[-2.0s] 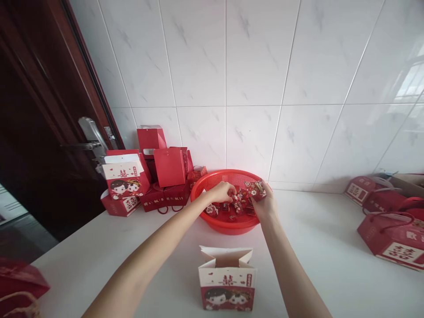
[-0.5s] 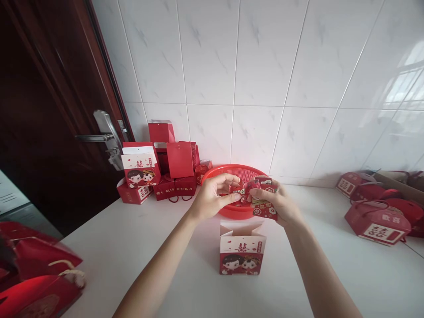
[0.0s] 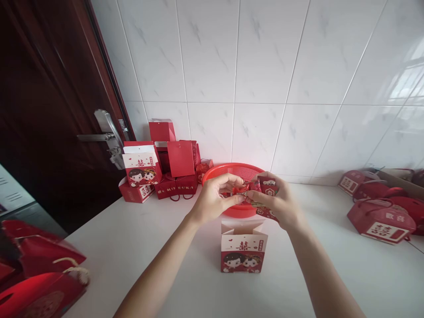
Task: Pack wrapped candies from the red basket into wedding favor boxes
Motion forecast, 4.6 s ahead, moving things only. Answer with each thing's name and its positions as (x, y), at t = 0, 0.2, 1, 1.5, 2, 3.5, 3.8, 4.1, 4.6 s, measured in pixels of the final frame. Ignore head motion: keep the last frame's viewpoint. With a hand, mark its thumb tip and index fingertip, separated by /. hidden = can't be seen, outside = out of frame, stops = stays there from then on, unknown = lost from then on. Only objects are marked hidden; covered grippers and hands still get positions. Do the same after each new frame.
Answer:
red and white favor box with cartoon couple: (242, 250) (242, 250) (245, 247) (248, 247) (248, 236) (253, 243) stops
handful of red wrapped candies: (261, 194) (261, 195) (266, 203) (266, 199) (271, 203) (261, 197) (259, 198) (259, 198) (264, 203)
left hand: (246, 196)/(244, 187) (246, 197)/(243, 188) (234, 234)/(242, 224) (233, 247)/(249, 221) (233, 244)/(256, 224) (247, 236)/(246, 228) (251, 209)/(249, 217) (247, 204)/(245, 214) (248, 220)/(242, 222)
right hand: (246, 191)/(253, 184) (246, 190)/(255, 185) (259, 213)/(256, 205) (248, 206)/(250, 194) (256, 222)/(256, 210) (247, 188)/(252, 197) (249, 189)/(253, 193) (258, 189)/(261, 194) (265, 199)/(269, 203)

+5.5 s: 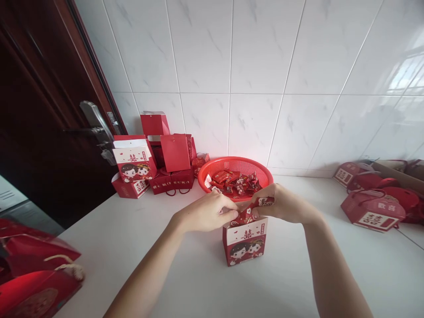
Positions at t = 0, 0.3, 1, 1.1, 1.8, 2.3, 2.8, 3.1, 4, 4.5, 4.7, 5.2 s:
red and white favor box with cartoon couple: (245, 240) (243, 242) (246, 223) (246, 224) (241, 222) (240, 226) (239, 213) (242, 205) (242, 210) (243, 210) (243, 207) (237, 203)
handful of red wrapped candies: (251, 210) (250, 212) (248, 212) (248, 212) (237, 217) (237, 222) hidden hidden hidden hidden hidden hidden
left hand: (234, 216)/(223, 223) (236, 223)/(244, 222) (229, 225)/(247, 219) (231, 230)/(247, 218) (233, 231)/(238, 218) (227, 221)/(247, 207) (224, 179)/(230, 179) (232, 187)/(231, 167) (232, 184)/(234, 174) (232, 188)/(235, 185) (232, 182)/(231, 174) (233, 179)/(235, 178)
right hand: (252, 212)/(249, 214) (251, 217)/(244, 219) (253, 211)/(248, 209) (253, 215)/(246, 214) (248, 213)/(239, 220) (251, 205)/(243, 204) (243, 197)/(234, 187) (247, 187)/(240, 178) (249, 181)/(248, 183) (249, 178)/(252, 188) (250, 177)/(253, 186) (253, 176)/(250, 185)

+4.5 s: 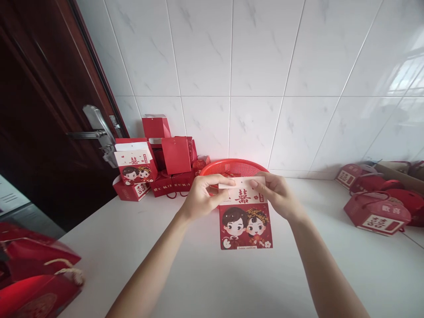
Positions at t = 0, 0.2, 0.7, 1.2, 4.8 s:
red and white favor box with cartoon couple: (245, 214) (245, 210) (238, 206) (241, 213) (368, 231)
left hand: (233, 191)/(236, 188) (234, 184)/(233, 176) (235, 181)/(236, 181) (239, 198)/(239, 201) (132, 136)/(132, 136)
right hand: (250, 180)/(254, 191) (252, 179)/(254, 189) (255, 179)/(252, 188) (251, 195)/(254, 201) (240, 267)/(241, 272)

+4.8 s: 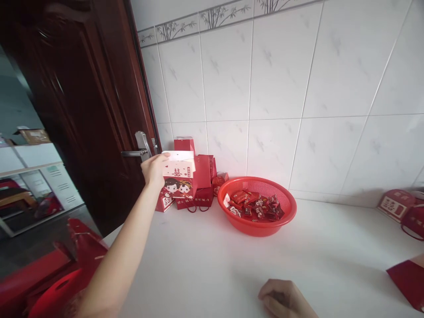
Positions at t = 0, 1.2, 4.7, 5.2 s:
red and white favor box with cartoon couple: (178, 176) (270, 254) (257, 253) (257, 253)
left hand: (169, 156)/(169, 155) (267, 241)/(272, 220) unknown
right hand: (259, 298)/(261, 305) (276, 272)/(271, 257) (273, 216)/(279, 230) (273, 216)/(281, 230)

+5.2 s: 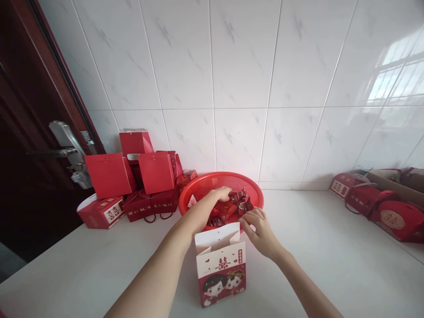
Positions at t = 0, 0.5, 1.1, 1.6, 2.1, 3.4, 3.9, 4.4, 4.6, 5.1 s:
handful of red and gold wrapped candies: hidden hidden (234, 186) (254, 194) (253, 194) (252, 193) (252, 193) (252, 195) (252, 195) (244, 192)
right hand: (240, 217)/(248, 231) (240, 217)/(247, 232) (237, 188)/(238, 191) (258, 184)/(260, 186) (256, 185)/(258, 187) (250, 186)/(252, 187) (251, 186)/(253, 187) (252, 187)/(254, 188) (251, 188)/(254, 189) (246, 185)/(247, 187)

